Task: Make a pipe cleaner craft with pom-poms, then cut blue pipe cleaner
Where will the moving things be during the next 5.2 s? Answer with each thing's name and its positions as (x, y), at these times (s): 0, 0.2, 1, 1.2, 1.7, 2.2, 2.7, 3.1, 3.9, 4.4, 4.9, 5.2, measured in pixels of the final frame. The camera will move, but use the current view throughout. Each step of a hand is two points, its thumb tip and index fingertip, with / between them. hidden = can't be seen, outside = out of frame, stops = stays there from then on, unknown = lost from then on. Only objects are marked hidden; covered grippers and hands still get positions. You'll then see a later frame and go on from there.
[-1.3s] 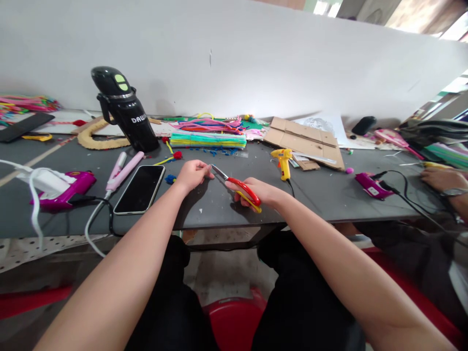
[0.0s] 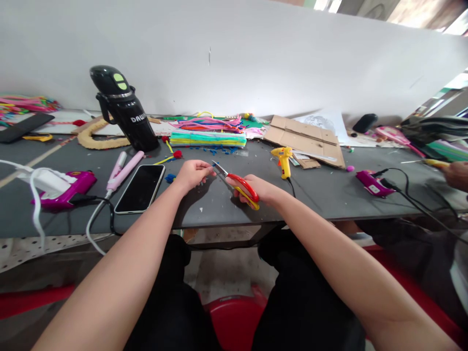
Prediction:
red and yellow handled scissors: (235, 181) (235, 181) (234, 183) (235, 182) (235, 183) (234, 183) (233, 183) (238, 183) (242, 179) (257, 164) (258, 167) (255, 176)
short blue pipe cleaner piece: hidden hidden hidden hidden hidden hidden hidden hidden hidden hidden (226, 149) (208, 165)
left hand: (217, 168)/(213, 170) (215, 170)/(213, 171) (216, 169)/(213, 170) (215, 170)/(212, 170) (214, 170)/(211, 169) (216, 171)/(212, 170) (218, 168)/(213, 171) (212, 167)/(211, 170) (202, 150)/(201, 154) (218, 152)/(220, 151) (224, 150)/(223, 153) (208, 168)/(206, 169)
right hand: (223, 178)/(237, 196) (224, 178)/(238, 195) (223, 179)/(236, 197) (223, 179)/(236, 196) (223, 179)/(237, 197) (222, 179)/(237, 196) (220, 180)/(236, 195) (230, 182)/(244, 195) (248, 187)/(253, 184) (255, 172)/(263, 172) (257, 175)/(263, 175) (253, 185)/(262, 182)

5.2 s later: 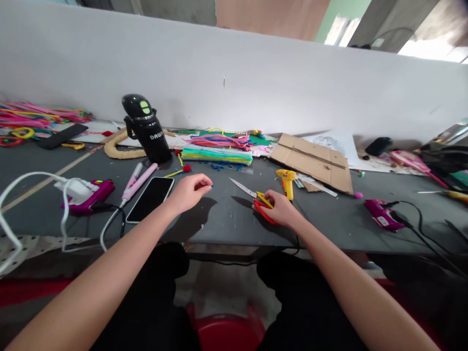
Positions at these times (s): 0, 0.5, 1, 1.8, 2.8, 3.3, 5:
red and yellow handled scissors: (257, 198) (248, 209) (247, 208) (246, 209) (245, 208) hidden (245, 208)
short blue pipe cleaner piece: (213, 184) (206, 197) (207, 201) stops
left hand: (213, 187)/(211, 188) (207, 197)/(203, 202) (205, 201)/(204, 204) stops
right hand: (254, 207)/(264, 204) (250, 219)/(259, 212) (249, 217)/(255, 212) (248, 217)/(256, 212) (248, 216)/(259, 212) unknown

